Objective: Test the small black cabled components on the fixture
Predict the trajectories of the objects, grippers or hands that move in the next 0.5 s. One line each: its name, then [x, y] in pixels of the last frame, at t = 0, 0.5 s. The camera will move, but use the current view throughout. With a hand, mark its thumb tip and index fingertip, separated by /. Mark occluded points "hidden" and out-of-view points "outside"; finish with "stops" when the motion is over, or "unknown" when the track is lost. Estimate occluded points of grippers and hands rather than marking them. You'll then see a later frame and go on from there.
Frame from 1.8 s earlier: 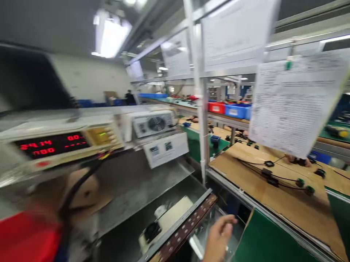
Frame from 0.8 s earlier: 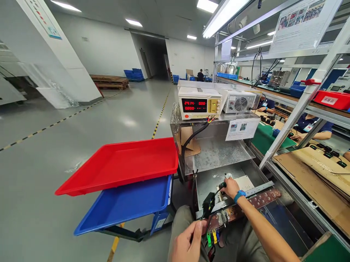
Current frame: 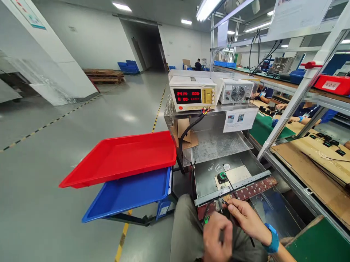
black cabled component with green round end: [236, 198] [244, 218]
left hand: [229, 225]/[233, 226] [216, 223]/[220, 217]
right hand: [229, 206]/[225, 214] [224, 226]/[221, 231]

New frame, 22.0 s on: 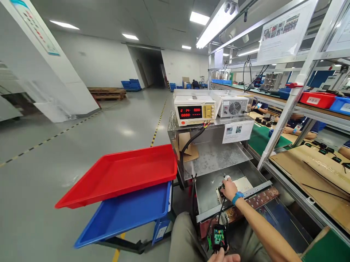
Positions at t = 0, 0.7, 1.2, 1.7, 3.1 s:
black cabled component with green round end: [219, 237] [232, 210] [243, 215] [226, 221] [247, 230]

